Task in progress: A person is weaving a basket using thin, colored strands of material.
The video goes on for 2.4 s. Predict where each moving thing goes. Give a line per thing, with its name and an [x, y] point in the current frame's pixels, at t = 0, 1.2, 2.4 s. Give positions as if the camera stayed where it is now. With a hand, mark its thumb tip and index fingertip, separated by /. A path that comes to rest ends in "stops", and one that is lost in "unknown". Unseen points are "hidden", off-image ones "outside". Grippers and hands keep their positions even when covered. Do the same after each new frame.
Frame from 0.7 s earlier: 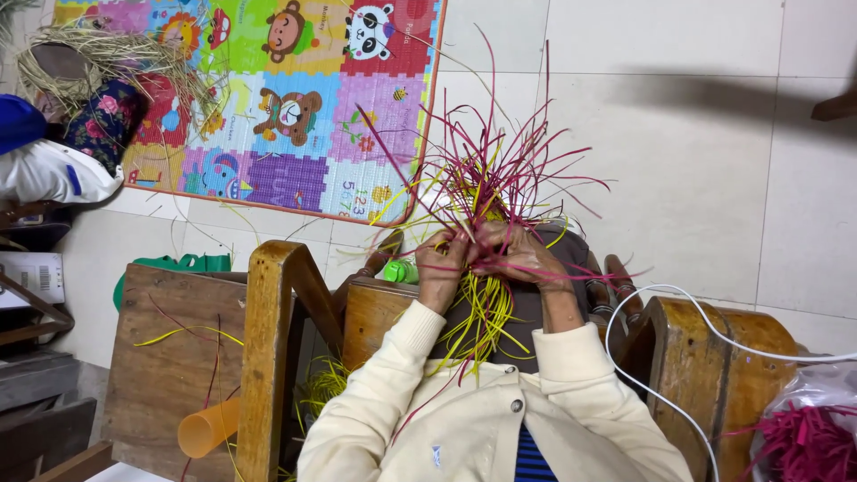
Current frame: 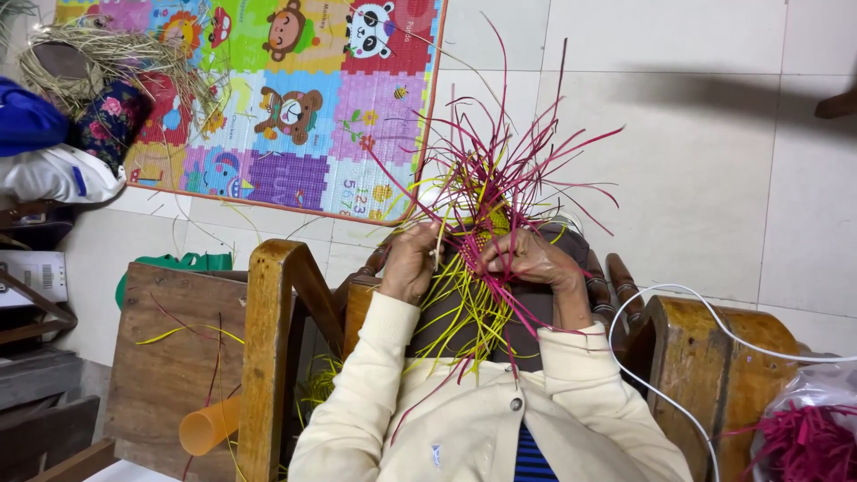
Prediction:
left hand: [438, 224]/[437, 230] [472, 235]/[472, 237] [467, 239]/[473, 237]
right hand: [486, 270]/[481, 275] [480, 284]/[483, 268] [507, 229]/[499, 231]

